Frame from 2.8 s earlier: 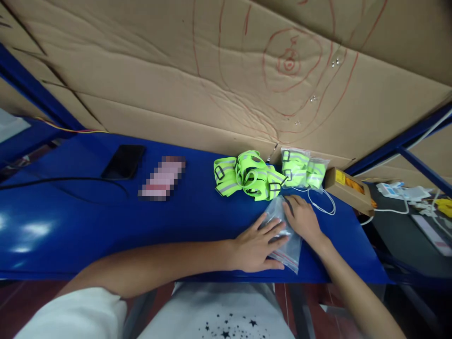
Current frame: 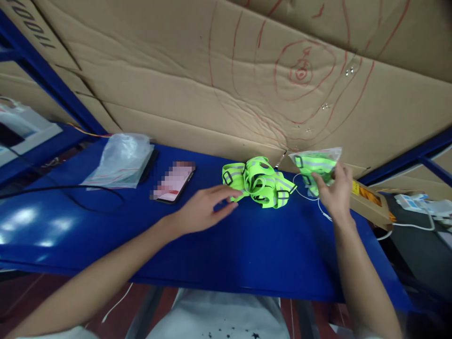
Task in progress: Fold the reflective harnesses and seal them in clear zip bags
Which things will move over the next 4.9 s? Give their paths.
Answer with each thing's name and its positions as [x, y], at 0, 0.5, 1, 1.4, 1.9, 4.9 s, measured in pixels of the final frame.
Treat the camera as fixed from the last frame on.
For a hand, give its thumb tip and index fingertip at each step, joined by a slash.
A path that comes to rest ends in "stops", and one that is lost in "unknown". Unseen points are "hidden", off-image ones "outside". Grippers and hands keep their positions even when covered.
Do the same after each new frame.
clear zip bag: [316, 169] [272, 249] [266, 219] [269, 221] [267, 217] [100, 168]
neon green reflective harness: [316, 171] [273, 245] [269, 219] [271, 218] [269, 215] [293, 175]
left hand: [234, 202]/[240, 195] [263, 243]/[257, 244] [255, 221]/[248, 218] [256, 225]/[252, 228] [253, 218]/[248, 222] [163, 149]/[136, 141]
right hand: [313, 174]/[324, 162] [276, 211]/[265, 209] [257, 222]/[264, 221] [246, 233]/[257, 236] [267, 224]/[270, 235] [317, 185]/[331, 178]

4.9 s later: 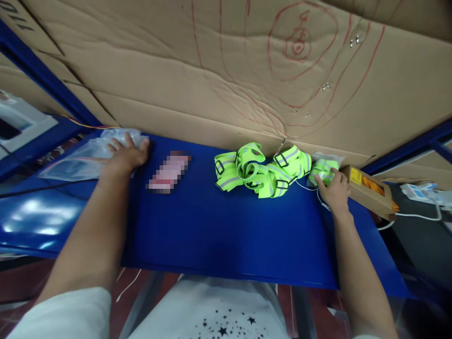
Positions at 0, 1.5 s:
clear zip bag: [92, 157] [104, 157]
clear zip bag: [324, 170] [260, 222]
neon green reflective harness: [323, 172] [263, 214]
left hand: [156, 139]/[130, 131] [251, 230]/[246, 232]
right hand: [317, 175]/[332, 168] [241, 232]/[252, 228]

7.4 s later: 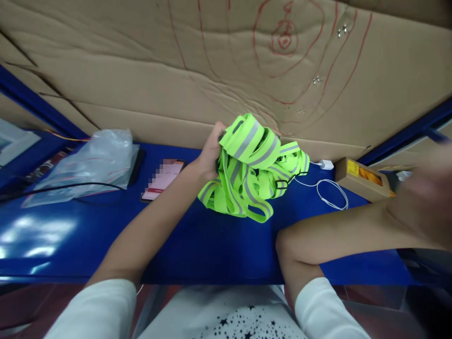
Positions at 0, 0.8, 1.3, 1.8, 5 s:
neon green reflective harness: [247, 162] [262, 145] [248, 156] hidden [236, 206]
left hand: [231, 117]/[230, 138] [237, 155]/[240, 75] [248, 121]/[247, 125] unknown

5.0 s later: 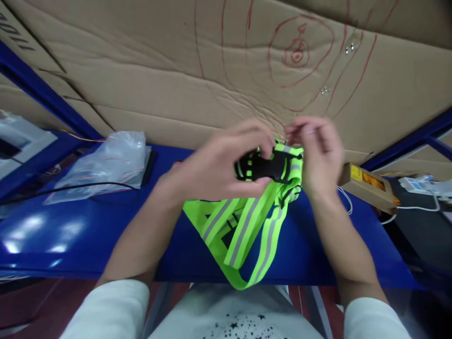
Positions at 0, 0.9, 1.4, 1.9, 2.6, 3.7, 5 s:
neon green reflective harness: [253, 205] [256, 216] [260, 205] [271, 224] [270, 231] [275, 223] [278, 199]
left hand: [269, 180]/[270, 166] [233, 164]/[240, 143] [132, 152]/[131, 159] [216, 206]/[229, 187] [244, 229]/[261, 206] [282, 220]/[273, 205] [298, 196]/[303, 187]

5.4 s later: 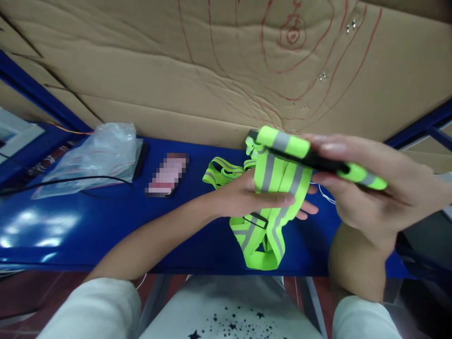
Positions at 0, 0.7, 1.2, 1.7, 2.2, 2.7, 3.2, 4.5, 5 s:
neon green reflective harness: [275, 188] [266, 185] [275, 185] [275, 181] [272, 183] [269, 181] [269, 183] [268, 177] [265, 174]
left hand: [299, 203]/[314, 195] [283, 176]/[289, 166] [280, 186]/[306, 182] [275, 193]/[282, 158] [273, 182]/[287, 180] [275, 192]/[279, 174] [265, 164]/[279, 162] [277, 191]/[277, 190] [265, 167]/[274, 162]
right hand: [312, 178]/[317, 149] [278, 175]/[277, 163] [287, 165]/[282, 151] [290, 188]/[280, 139] [283, 173]/[265, 158] [275, 186]/[267, 143] [265, 183]/[260, 152] [268, 167]/[265, 138] [279, 176]/[252, 162]

